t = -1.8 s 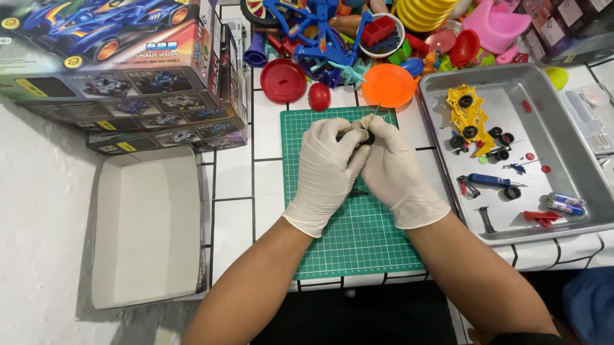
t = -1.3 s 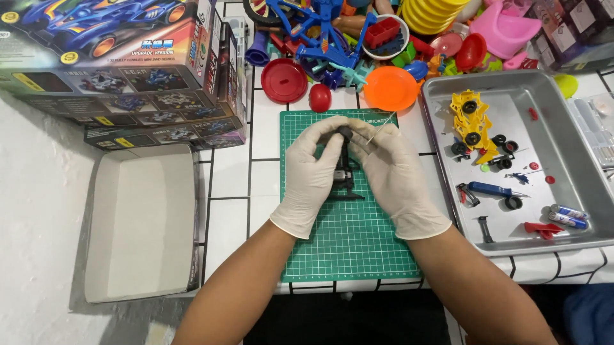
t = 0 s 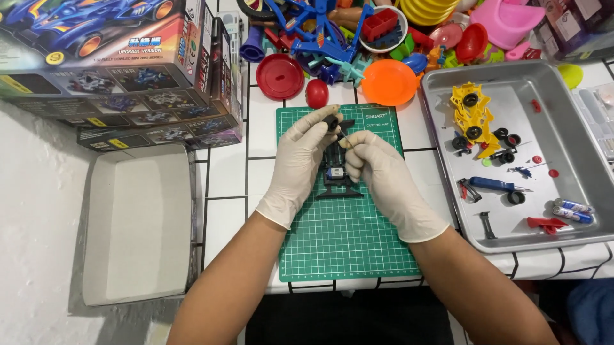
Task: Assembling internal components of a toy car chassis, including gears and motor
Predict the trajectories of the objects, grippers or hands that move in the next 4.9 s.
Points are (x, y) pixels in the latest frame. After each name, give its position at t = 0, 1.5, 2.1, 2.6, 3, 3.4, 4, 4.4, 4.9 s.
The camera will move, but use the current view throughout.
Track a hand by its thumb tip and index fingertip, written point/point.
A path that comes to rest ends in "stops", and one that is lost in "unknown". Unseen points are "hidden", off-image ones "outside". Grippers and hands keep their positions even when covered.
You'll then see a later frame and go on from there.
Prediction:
small black wheel: (331, 122) (325, 144) hidden hidden hidden hidden (318, 126) (329, 128) (339, 132)
thin metal axle: (343, 137) hidden (343, 172) (344, 172) (337, 174) (343, 156) (345, 142) (346, 137) (357, 138)
left hand: (330, 122)/(333, 105) (347, 144)/(344, 141) (361, 154)/(359, 139) (365, 159)/(364, 147) (358, 166)/(359, 152) (364, 149)/(366, 141) (312, 123)/(325, 103) (325, 122)/(334, 105) (340, 135)/(343, 114)
right hand: (357, 150)/(345, 145) (334, 171)/(334, 121) (353, 180)/(328, 120) (354, 183)/(326, 123) (344, 183)/(318, 130) (348, 168)/(332, 117) (349, 138)/(348, 118) (358, 144)/(349, 138) (363, 144)/(358, 142)

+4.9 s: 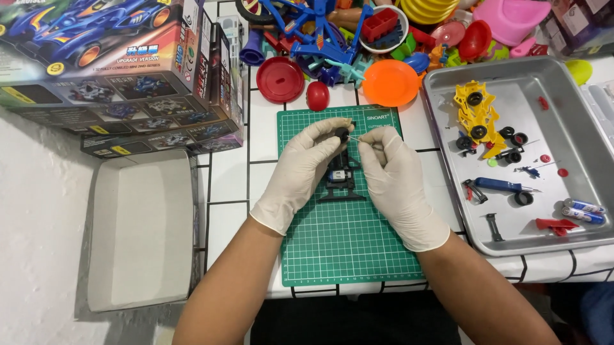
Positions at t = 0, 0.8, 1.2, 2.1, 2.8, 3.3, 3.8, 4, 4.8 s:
thin metal axle: (359, 141) (359, 144) (352, 144) (354, 148) (350, 139) (344, 140) (348, 142) (350, 140) (344, 138)
right hand: (366, 147)/(360, 145) (362, 151)/(359, 147) (362, 150)/(357, 146) (363, 152)/(358, 154) (354, 149)/(357, 124) (352, 149)/(344, 143) (353, 148)/(348, 144) (357, 148)/(346, 145) (366, 135)/(351, 131)

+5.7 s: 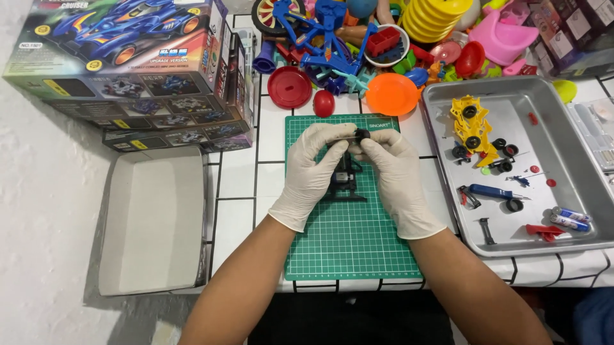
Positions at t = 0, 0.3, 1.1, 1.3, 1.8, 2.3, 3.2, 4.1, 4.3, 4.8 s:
black toy car chassis with motor: (342, 171) (342, 171) (342, 171) (342, 171) (343, 167) (336, 172) (326, 166) (332, 181) stops
small black wheel: (362, 136) (360, 138) (358, 144) (359, 144) (403, 127) (410, 127) (400, 129) (515, 138) (575, 162) (567, 171)
thin metal axle: (342, 139) (340, 136) (337, 136) (343, 136) (396, 105) (404, 104) (389, 109) (510, 122) (567, 145) (559, 152)
left hand: (348, 140)/(352, 127) (343, 134)/(346, 128) (333, 127)/(333, 123) (336, 127)/(334, 118) (331, 148)/(342, 130) (309, 184)/(302, 160) (331, 186)/(319, 150) (438, 185)/(436, 172) (477, 169)/(485, 170) (474, 158)/(483, 166)
right hand: (361, 142)/(364, 137) (358, 145)/(361, 124) (355, 151)/(358, 132) (355, 150)/(358, 133) (403, 125)/(403, 121) (410, 125)/(411, 121) (398, 127)/(397, 121) (510, 137)/(521, 125) (573, 165)/(577, 152) (566, 172)/(567, 160)

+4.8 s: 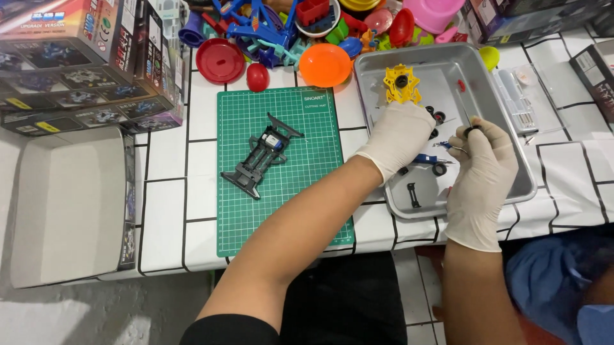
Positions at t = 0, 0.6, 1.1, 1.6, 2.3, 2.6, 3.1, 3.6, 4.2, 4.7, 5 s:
black toy car chassis with motor: (261, 156) (261, 156) (261, 156) (261, 156) (261, 156) (262, 153) (262, 155) (262, 150) (246, 126) stops
small black wheel: (474, 132) (477, 134) (343, 143) (320, 159) (318, 160) (318, 159) (314, 157) (309, 144) (293, 113) (287, 116) (286, 116)
thin metal axle: (466, 114) (473, 116) (325, 131) (300, 151) (299, 151) (300, 150) (294, 146) (290, 133) (270, 108) (265, 112) (266, 112)
left hand: (406, 127)/(415, 135) (415, 129)/(424, 121) (256, 115)/(252, 108) (261, 126)/(262, 122) (261, 127)/(264, 124) (263, 129)/(262, 128) (262, 129)/(261, 134) (261, 121)/(262, 124) (238, 103)/(239, 102) (236, 102)/(233, 103) (240, 102)/(238, 102)
right hand: (472, 133)/(474, 121) (477, 135)/(480, 123) (337, 152)/(344, 128) (316, 167)/(319, 149) (312, 168)/(316, 152) (311, 168)/(315, 153) (308, 165)/(314, 148) (302, 147)/(310, 137) (287, 114)/(295, 105) (280, 119)/(287, 108) (280, 117)/(288, 107)

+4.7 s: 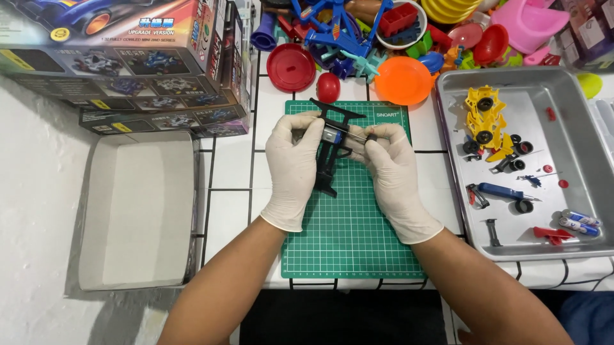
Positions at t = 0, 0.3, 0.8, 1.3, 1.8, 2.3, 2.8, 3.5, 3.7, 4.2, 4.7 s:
left hand: (321, 120)/(317, 121) (325, 121)/(322, 120) (325, 122)/(322, 119) (312, 120)/(315, 121) (321, 122)/(315, 117) (325, 122)/(307, 106) (327, 123)/(309, 104) (325, 120)/(311, 104) (325, 121)/(310, 104) (323, 121)/(308, 103) (328, 122)/(323, 104)

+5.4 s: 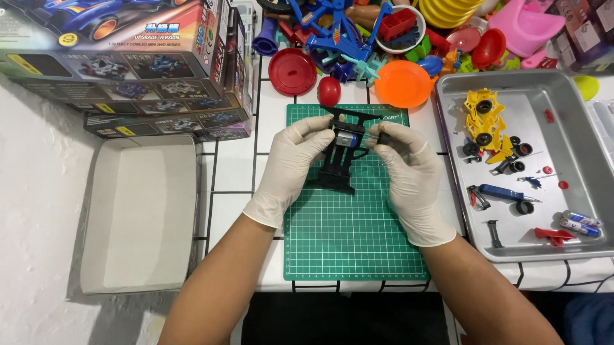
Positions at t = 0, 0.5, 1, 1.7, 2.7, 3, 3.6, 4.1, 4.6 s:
black toy car chassis with motor: (342, 150) (343, 149) (341, 151) (348, 157) (349, 148) (347, 148) (346, 154) (351, 157) (355, 153)
small green gear: hidden (336, 131) (336, 132) (340, 139) (343, 131) (342, 131) hidden hidden (349, 132)
left hand: (334, 133)/(333, 117) (334, 131)/(336, 115) (333, 130)/(335, 114) (339, 137)/(339, 125) (343, 137)/(341, 113) (340, 135)/(339, 112) (338, 133)/(338, 116) (346, 137)/(346, 120) (349, 143)/(344, 109)
right hand: (375, 145)/(382, 127) (378, 144)/(384, 124) (376, 146)/(384, 128) (385, 138)/(385, 127) (384, 137)/(387, 119) (384, 137)/(390, 119) (382, 146)/(388, 128) (383, 147)/(389, 129) (387, 138)/(393, 122)

